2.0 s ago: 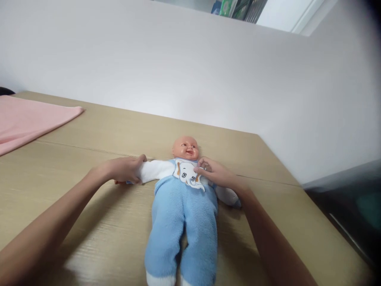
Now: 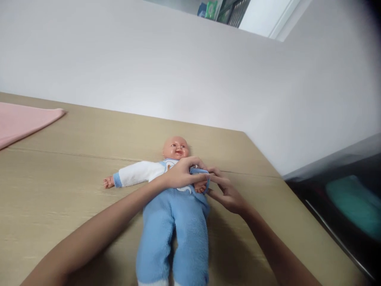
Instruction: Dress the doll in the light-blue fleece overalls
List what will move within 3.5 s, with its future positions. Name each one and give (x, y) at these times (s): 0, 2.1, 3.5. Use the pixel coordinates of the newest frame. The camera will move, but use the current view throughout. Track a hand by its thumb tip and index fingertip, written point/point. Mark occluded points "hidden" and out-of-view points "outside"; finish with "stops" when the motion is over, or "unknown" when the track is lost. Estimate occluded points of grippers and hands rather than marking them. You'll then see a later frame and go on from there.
left hand: (211, 177)/(205, 174) (180, 163)/(187, 162) (145, 178)/(143, 181)
right hand: (203, 191)/(198, 183) (219, 191)/(206, 179) (195, 184)/(198, 184)

